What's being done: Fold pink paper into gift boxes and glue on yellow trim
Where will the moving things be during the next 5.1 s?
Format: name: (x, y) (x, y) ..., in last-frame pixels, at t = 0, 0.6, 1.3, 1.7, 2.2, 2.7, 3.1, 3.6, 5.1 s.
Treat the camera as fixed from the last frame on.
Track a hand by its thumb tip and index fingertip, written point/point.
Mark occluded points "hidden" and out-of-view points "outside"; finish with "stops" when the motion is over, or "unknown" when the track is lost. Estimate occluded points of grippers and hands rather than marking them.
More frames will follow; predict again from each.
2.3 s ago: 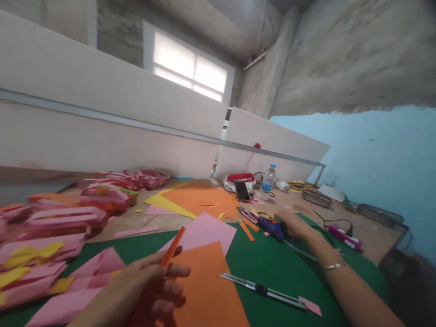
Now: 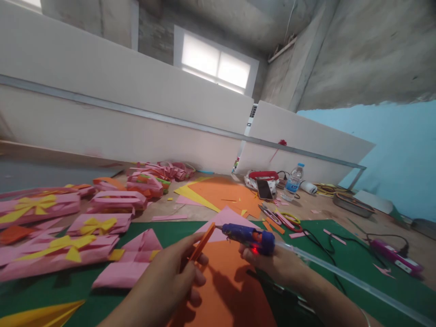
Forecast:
blue hot glue gun: (250, 238) (244, 250) (247, 246) (243, 257) (241, 268) (244, 262) (253, 255) (260, 228) (253, 236)
folded orange paper strip: (193, 260) (194, 261) (189, 273) (188, 278) (187, 279) (186, 280) (186, 280) (223, 284) (222, 296)
left hand: (200, 268)/(206, 238) (208, 271)/(207, 237) (206, 271)/(213, 243) (207, 269)/(213, 242) (203, 265)/(214, 241) (206, 263)/(216, 240) (205, 263)/(215, 242) (228, 295)/(235, 276) unknown
right hand: (243, 258)/(244, 255) (239, 275)/(240, 263) (240, 271)/(244, 263) (236, 288)/(234, 273) (235, 296)/(243, 285) (236, 291)/(243, 280) (240, 284)/(247, 269) (241, 266)/(244, 250) (234, 272)/(239, 268)

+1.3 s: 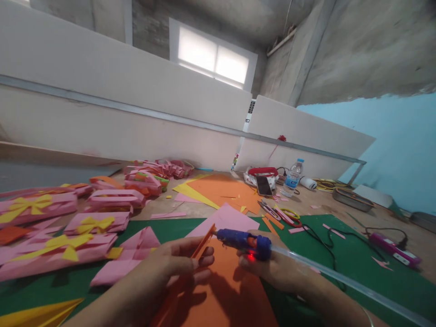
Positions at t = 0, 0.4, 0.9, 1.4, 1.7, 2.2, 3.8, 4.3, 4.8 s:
blue hot glue gun: (245, 243) (241, 254) (239, 264) (243, 258) (252, 252) (258, 224) (251, 232) (271, 210) (261, 239)
folded orange paper strip: (187, 270) (186, 275) (184, 276) (184, 277) (184, 277) (220, 281) (220, 292) (221, 277) (197, 267)
left hand: (204, 268)/(211, 239) (204, 266)/(211, 239) (201, 262)/(213, 238) (204, 260)/(214, 237) (203, 260)/(213, 238) (225, 291)/(234, 272) unknown
right hand: (238, 267)/(243, 259) (235, 284)/(232, 269) (233, 292)/(241, 281) (234, 286)/(242, 276) (238, 280)/(245, 265) (239, 262)/(242, 246) (232, 268)/(237, 265) (252, 237)/(255, 229) (249, 259)/(247, 249)

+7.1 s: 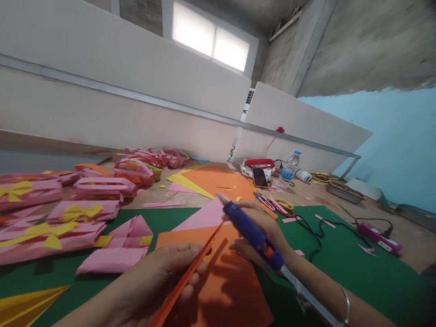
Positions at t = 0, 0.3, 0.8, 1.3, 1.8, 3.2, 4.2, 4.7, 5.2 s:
blue hot glue gun: (252, 233) (239, 247) (233, 260) (255, 239) (241, 241) (230, 274) (230, 293) (245, 251) (234, 278)
folded orange paper strip: (190, 272) (189, 290) (187, 303) (194, 261) (188, 254) (186, 259) (185, 255) (189, 288) (188, 302)
left hand: (212, 253)/(206, 254) (211, 264)/(213, 274) (218, 268)/(215, 266) (205, 257)/(201, 253) (197, 239)/(196, 239) (203, 233)/(201, 232) (201, 233)/(195, 235) (216, 260)/(216, 263) (223, 272)/(211, 275)
right hand: (227, 246)/(226, 226) (223, 241)/(224, 243) (220, 250)/(215, 252) (233, 257)/(236, 246) (234, 268)/(232, 259) (220, 312)/(239, 294) (225, 326)/(248, 310) (224, 254)/(223, 240) (223, 260)/(220, 266)

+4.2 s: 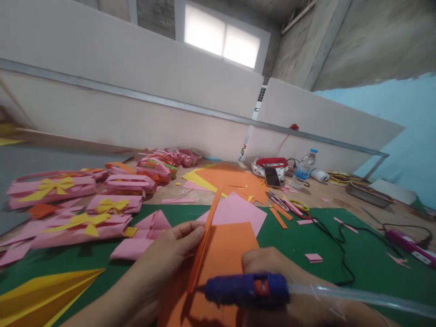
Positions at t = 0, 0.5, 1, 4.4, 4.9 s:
blue hot glue gun: (247, 290) (263, 249) (253, 275) (365, 238) (330, 214)
folded orange paper strip: (203, 249) (208, 280) (207, 293) hidden hidden
left hand: (218, 229)/(212, 230) (233, 256)/(232, 258) (240, 268)/(227, 270) unknown
right hand: (243, 321)/(266, 308) (241, 251)/(239, 237) (240, 256)/(236, 262) (275, 221)/(265, 215) (330, 221)/(330, 217)

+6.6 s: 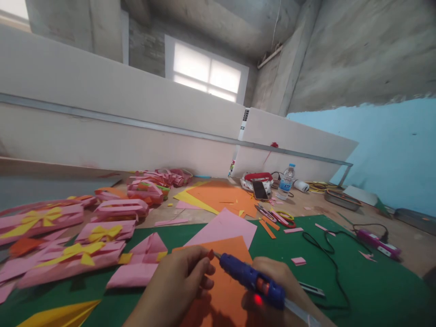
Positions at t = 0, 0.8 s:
folded orange paper strip: (204, 272) (200, 294)

